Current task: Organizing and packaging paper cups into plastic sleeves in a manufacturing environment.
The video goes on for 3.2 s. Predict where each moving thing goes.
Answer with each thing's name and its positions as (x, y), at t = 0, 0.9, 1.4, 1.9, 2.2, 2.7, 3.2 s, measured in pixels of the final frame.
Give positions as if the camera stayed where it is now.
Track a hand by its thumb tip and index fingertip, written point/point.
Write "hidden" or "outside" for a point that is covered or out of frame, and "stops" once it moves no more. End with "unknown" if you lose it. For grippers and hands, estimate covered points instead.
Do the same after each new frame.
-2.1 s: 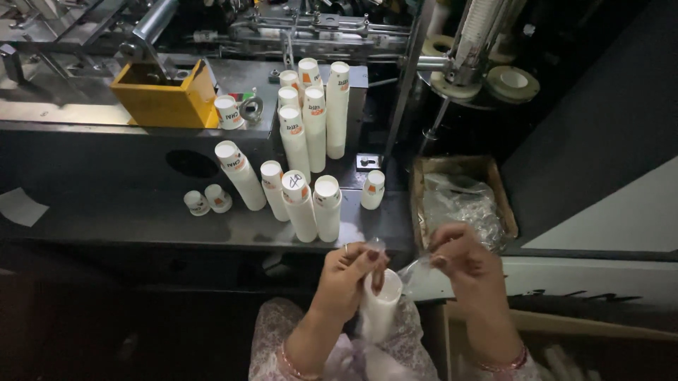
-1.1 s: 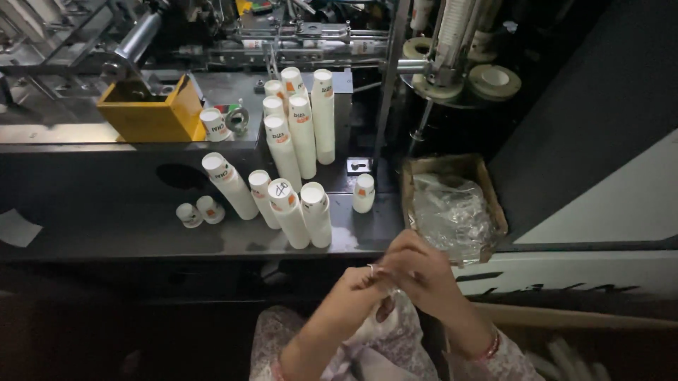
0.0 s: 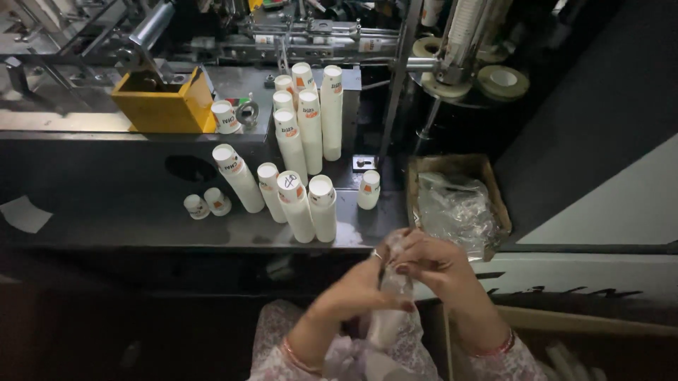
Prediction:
paper cup stack in plastic sleeve: (388, 315) (402, 303) (489, 269) (414, 347) (416, 319) (406, 309) (396, 340)
left hand: (410, 300)/(404, 246) (415, 300)/(412, 292) (443, 229)/(426, 239) (442, 315)/(421, 304) (429, 315)/(422, 300) (408, 281)/(407, 272) (416, 302)/(419, 309)
right hand: (401, 272)/(397, 265) (494, 313)/(465, 280) (414, 310)/(411, 304) (460, 312)/(459, 301) (434, 290)/(428, 276) (418, 296)/(420, 286) (430, 296)/(433, 287)

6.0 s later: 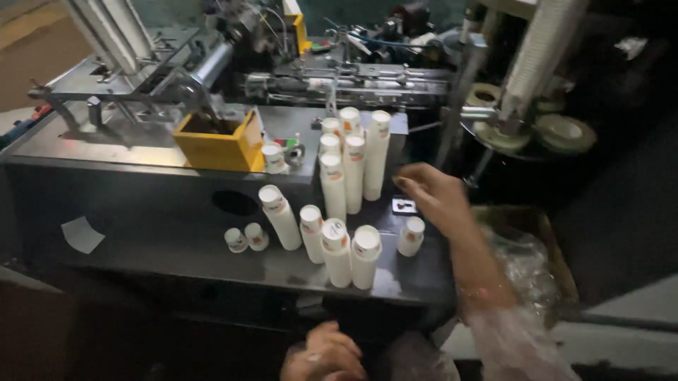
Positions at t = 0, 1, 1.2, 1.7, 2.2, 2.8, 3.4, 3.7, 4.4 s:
stack of white paper cups: (354, 175) (399, 262) (410, 266) (377, 271) (366, 273) (363, 274) (374, 265) (382, 262) (391, 267)
few nested paper cups: hidden hidden hidden hidden hidden hidden hidden (458, 215) (411, 236)
left hand: (340, 366)/(350, 369) (416, 295)/(394, 269) (412, 284)/(402, 263) (389, 300)/(379, 306) (376, 307)/(377, 299) (381, 300)/(386, 285) (384, 288)/(387, 271) (376, 294)/(381, 273) (395, 300)/(389, 304)
right hand: (404, 181)/(401, 174) (418, 263)/(431, 237) (425, 279)/(435, 250) (404, 280)/(405, 245) (401, 280)/(404, 247) (404, 281)/(404, 250) (403, 270)/(408, 240) (426, 228)/(439, 208) (409, 265)/(405, 247)

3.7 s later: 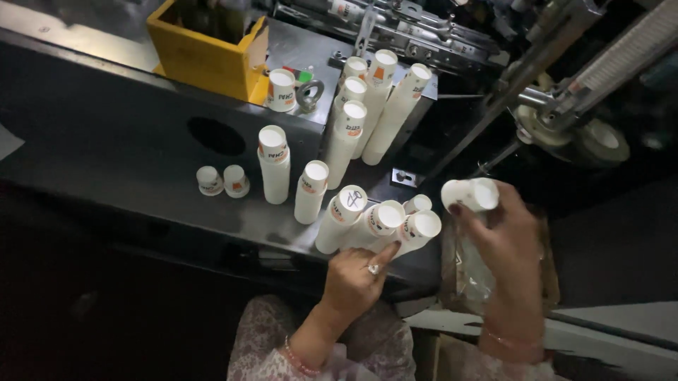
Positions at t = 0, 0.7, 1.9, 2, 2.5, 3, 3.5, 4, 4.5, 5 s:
few nested paper cups: (469, 195) (419, 208) (427, 209) stops
clear plastic sleeve: hidden hidden hidden hidden (563, 276) (516, 353) (448, 338) (387, 302) (421, 309) (431, 365)
left hand: (382, 263)/(396, 244) (385, 267)/(377, 270) (368, 310)/(362, 311) (384, 309)/(377, 310) (570, 308)/(563, 281) (459, 308)/(459, 305) (401, 291)/(402, 285) (285, 271)/(281, 264) (330, 301)/(325, 294) (416, 344)/(420, 343)
right hand: (453, 206)/(470, 186) (432, 241)/(433, 223) (557, 287)/(550, 274) (543, 271)/(538, 255) (569, 283)/(568, 273) (573, 362)/(556, 377) (489, 365)/(483, 363) (495, 336)/(490, 331) (453, 349)/(476, 353) (453, 354)/(449, 329)

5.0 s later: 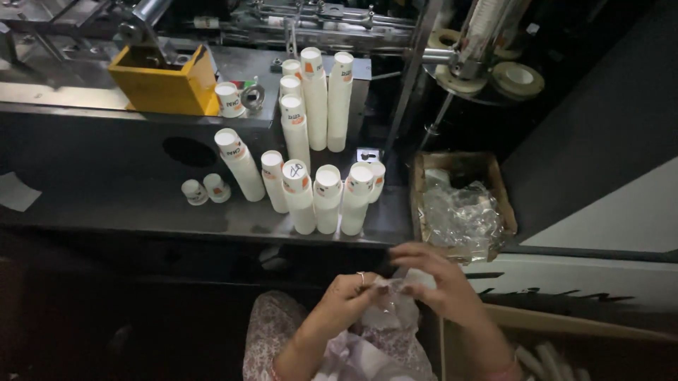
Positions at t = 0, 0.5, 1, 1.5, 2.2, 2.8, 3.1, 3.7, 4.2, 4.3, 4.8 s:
stack of white paper cups: (356, 199) (356, 199) (356, 199) (356, 199) (356, 199) (362, 210) (365, 285) (371, 302) (383, 321) (388, 315) (375, 321)
clear plastic sleeve: (392, 302) (378, 309) (391, 299) (391, 300) (387, 228) (362, 197) (365, 285) (370, 301) (383, 319) (388, 313) (377, 314)
left hand: (379, 288)/(385, 288) (359, 282)/(359, 278) (353, 271)/(362, 265) (358, 283)/(363, 282) (348, 227)/(354, 225) (342, 235)/(347, 235) (355, 239)/(354, 232) (376, 273)/(378, 266) (386, 277)/(394, 283) (389, 292)/(397, 294) (383, 282)/(387, 279)
right hand: (405, 285)/(398, 265) (440, 236)/(401, 261) (413, 262)/(396, 261) (391, 273)/(389, 278) (393, 182)/(397, 185) (362, 211)/(360, 201) (371, 225)/(369, 222) (384, 305)/(380, 296) (398, 302)/(404, 300) (396, 301)/(401, 297) (402, 295)/(405, 291)

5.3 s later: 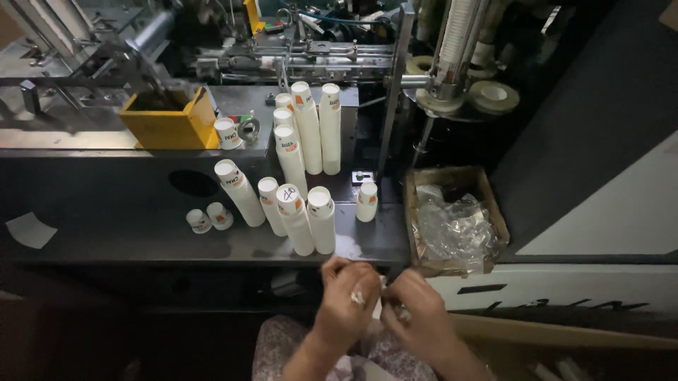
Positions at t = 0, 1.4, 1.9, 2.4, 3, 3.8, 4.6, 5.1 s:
long stack of white paper cups: hidden hidden outside outside (338, 258) (379, 221) (362, 211) (350, 211)
right hand: (387, 306)/(387, 294) (653, 125)/(663, 97) outside outside (412, 266)/(416, 249) (374, 235)/(366, 195) (359, 223)/(363, 201) (350, 218)/(359, 193)

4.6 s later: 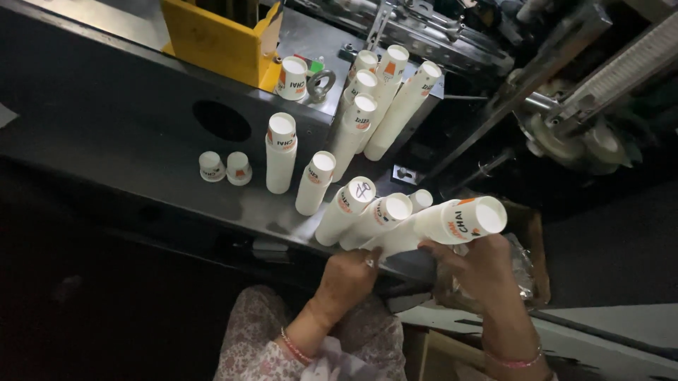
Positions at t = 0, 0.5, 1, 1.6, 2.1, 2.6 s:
long stack of white paper cups: (424, 229) (421, 231) (409, 234) (393, 229) (405, 250) (393, 240)
shorter stack of white paper cups: hidden hidden (528, 205) (436, 196) (421, 203) (421, 203)
left hand: (372, 258)/(375, 253) (391, 257)/(403, 244) (386, 254)/(399, 242) (375, 266)/(377, 264) (369, 260)/(371, 258) (333, 260)/(333, 264)
right hand: (423, 247)/(437, 223) (420, 241)/(440, 213) (468, 221)/(498, 193) (410, 212)/(433, 190) (397, 267)/(404, 244) (383, 255)/(394, 234)

